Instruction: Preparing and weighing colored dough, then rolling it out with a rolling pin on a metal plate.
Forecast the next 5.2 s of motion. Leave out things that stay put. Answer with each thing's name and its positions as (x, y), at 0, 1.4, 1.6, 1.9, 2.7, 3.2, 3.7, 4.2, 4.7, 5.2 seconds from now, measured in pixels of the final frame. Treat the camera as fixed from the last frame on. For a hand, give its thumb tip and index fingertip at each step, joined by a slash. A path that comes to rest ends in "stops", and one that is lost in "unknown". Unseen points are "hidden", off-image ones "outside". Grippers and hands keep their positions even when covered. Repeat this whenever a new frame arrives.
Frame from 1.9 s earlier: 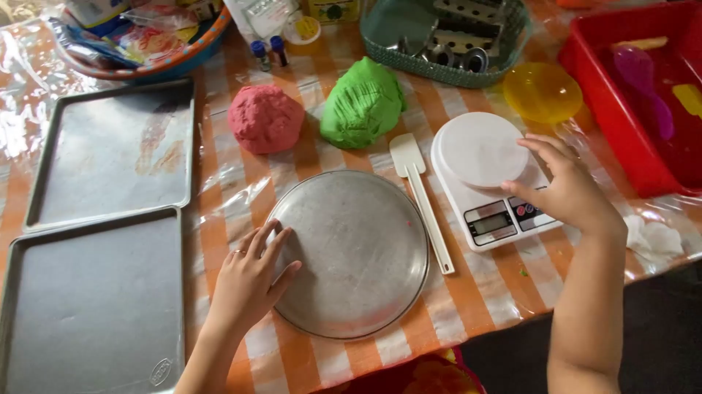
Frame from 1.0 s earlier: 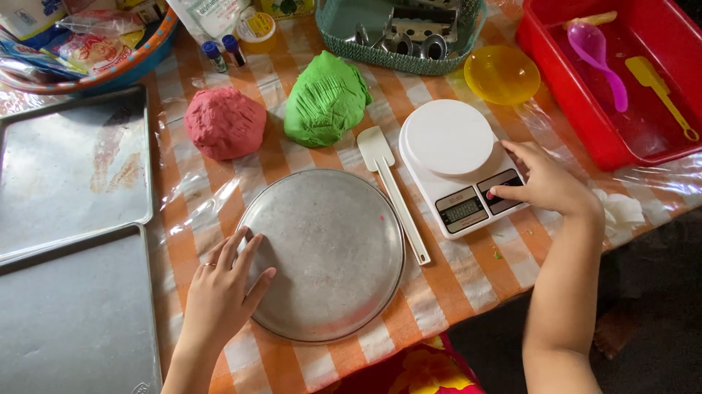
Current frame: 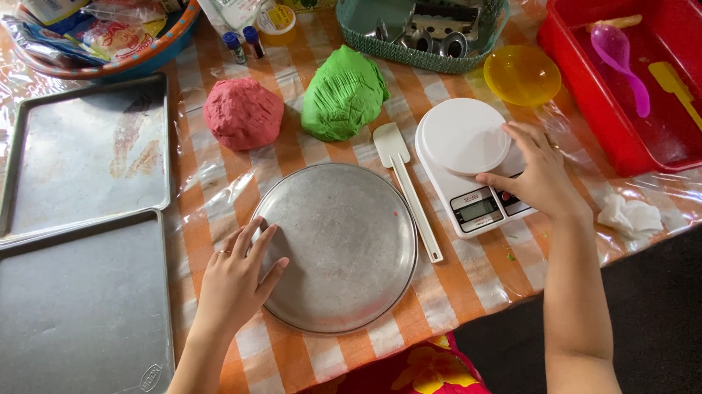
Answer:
white plastic spatula: (407, 189) (409, 145) (407, 118) (437, 87) (366, 58) (422, 77) (444, 105) (419, 101) (435, 80) (457, 105)
large green dough lump: (343, 94) (343, 94) (343, 94) (343, 94) (330, 100) (335, 98) (327, 101) (332, 95) (333, 95) (339, 97)
left hand: (285, 262)/(272, 228) (291, 266)/(269, 223) (291, 269)/(268, 223) (290, 267)/(270, 227) (286, 266)/(268, 227) (280, 267)/(262, 227) (319, 216)/(311, 190) (346, 143)/(346, 112) (346, 151)/(341, 119) (352, 155)/(347, 120)
right hand: (479, 179)/(504, 125) (402, 125)/(396, 112) (388, 109)/(389, 115) (368, 96)/(392, 92) (344, 92)/(349, 102) (362, 108)/(380, 109) (377, 103)/(381, 59) (370, 106)/(372, 93) (365, 104)/(376, 93) (388, 127)/(401, 121)

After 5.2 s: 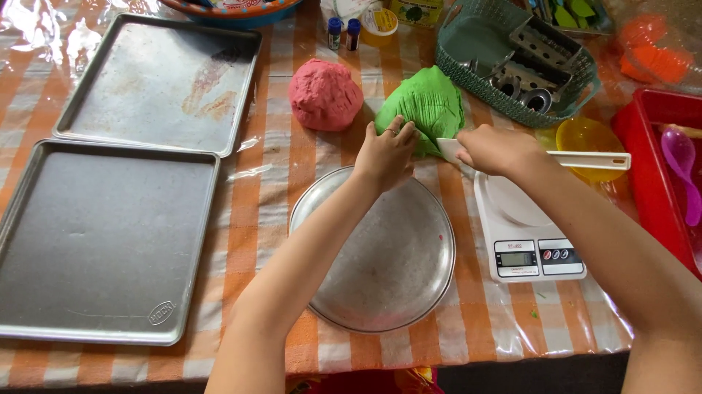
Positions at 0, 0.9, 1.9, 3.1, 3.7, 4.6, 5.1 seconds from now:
white plastic spatula: (534, 156) (540, 148) (454, 119) (521, 130) (476, 114) (521, 147) (520, 136)
left hand: (409, 168)/(417, 135) (412, 147)/(419, 131) (405, 155)/(416, 133) (398, 157)/(411, 122) (401, 159)/(409, 132) (431, 159)/(411, 114) (404, 143)/(406, 120)
right hand: (461, 154)/(473, 153) (466, 132)/(480, 134) (409, 114)/(413, 109) (447, 124)/(457, 128) (427, 128)/(432, 124) (451, 155)/(467, 155) (451, 133)/(463, 138)

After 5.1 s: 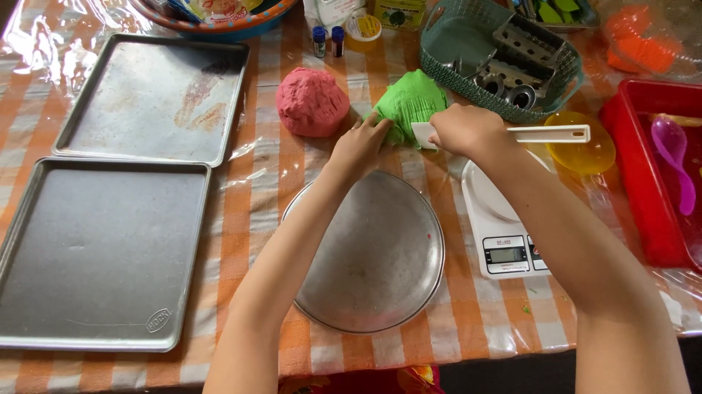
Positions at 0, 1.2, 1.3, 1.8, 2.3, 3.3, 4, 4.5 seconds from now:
white plastic spatula: (501, 135) (483, 117) (482, 112) (415, 78) (442, 93) (483, 82) (417, 89) (427, 77)
left hand: (390, 146)/(392, 124) (370, 165)/(381, 150) (373, 165)/(384, 153) (371, 163)/(383, 156) (370, 170)/(381, 159) (362, 164)/(381, 146) (362, 172)/(374, 162) (362, 170)/(375, 167)
right hand: (434, 135)/(447, 139) (420, 143)/(428, 137) (414, 130)/(424, 124) (378, 118)/(384, 115) (396, 133)/(406, 124) (399, 116)/(431, 116) (382, 131)/(385, 121) (375, 127)/(389, 111)

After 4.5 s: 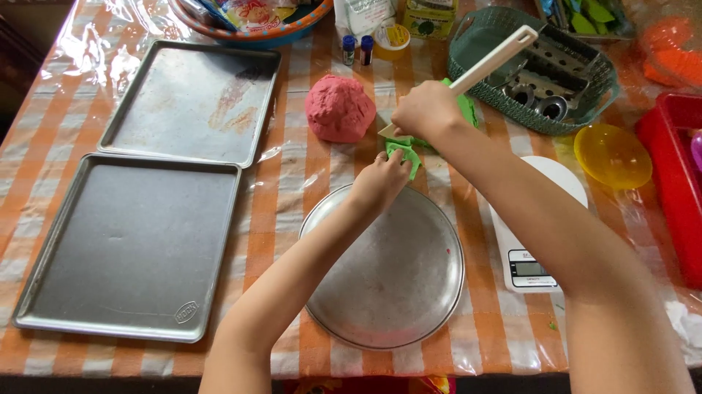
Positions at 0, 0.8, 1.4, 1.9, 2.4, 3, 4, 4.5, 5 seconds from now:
white plastic spatula: (456, 85) (503, 108) (437, 146) (434, 170) stops
palm-sized green dough portion: (401, 155) (406, 159) (357, 112) (391, 119) (569, 193) (561, 187) (567, 191) stops
left hand: (387, 176)/(400, 173) (393, 173)/(404, 164) (353, 106)/(356, 105) (393, 149)/(381, 108) (424, 216)/(418, 178) (336, 228)/(327, 212) (333, 233)/(322, 215) (334, 233)/(323, 215) (457, 271)/(482, 257)
right hand: (401, 134)/(416, 118) (445, 145)/(458, 137) (421, 145)/(402, 123) (422, 122)/(419, 114) (545, 198)/(534, 193) (535, 198)/(551, 169) (672, 187)/(655, 176) (701, 192)/(673, 179) (563, 204)/(591, 167)

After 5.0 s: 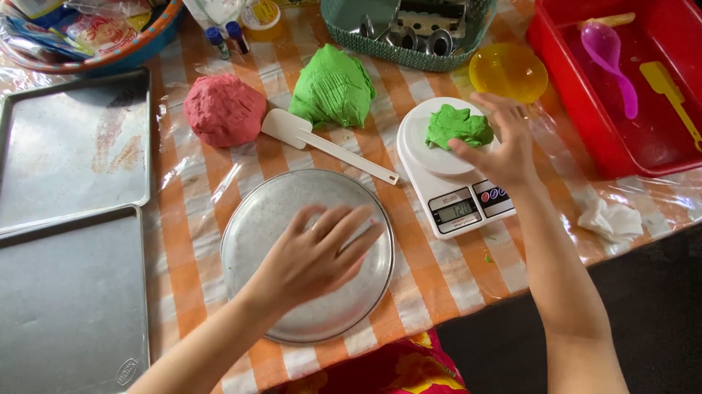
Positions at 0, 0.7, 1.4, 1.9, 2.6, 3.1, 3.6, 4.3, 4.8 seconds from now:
palm-sized green dough portion: (457, 128) (453, 133) (443, 143) (448, 140) (458, 138) (458, 138) (459, 137) (459, 136) (449, 141)
left hand: (364, 246)/(376, 227) (432, 144)/(442, 119) (406, 157)/(413, 148) (314, 122)/(310, 104) (312, 107)/(303, 95) (409, 107)/(404, 73) (445, 141)/(426, 118) (420, 146)/(426, 146) (413, 163)/(426, 160)
right hand: (454, 144)/(472, 98) (441, 144)/(451, 118) (437, 148)/(439, 140) (444, 144)/(451, 138) (490, 120)/(481, 105) (535, 105)/(524, 87) (560, 103)/(550, 85) (443, 140)/(438, 135) (436, 142)/(428, 136)

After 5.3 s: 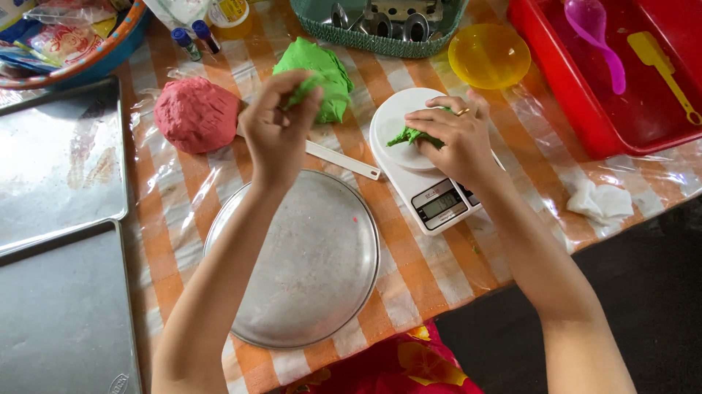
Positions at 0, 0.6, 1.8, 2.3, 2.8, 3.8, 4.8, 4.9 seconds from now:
palm-sized green dough portion: (420, 134) (432, 125) (430, 128) (432, 129) (425, 129) (430, 127) stops
small green dough scrap: (307, 86) (249, 63) (396, 118) (394, 101) (285, 79) (308, 95) (288, 83) hidden
left hand: (316, 93)/(311, 81) (267, 81)/(243, 49) (396, 128)/(393, 116) (391, 109)/(380, 102) (304, 71)/(293, 68) (321, 98)/(310, 86) (295, 87)/(294, 87) (307, 94)/(296, 83)
right hand: (417, 136)/(406, 124) (506, 95)/(514, 59) (431, 134)/(444, 102) (436, 130)/(439, 128) (436, 125)/(428, 117) (535, 81)/(532, 72) (530, 82)/(538, 68) (521, 84)/(535, 67)

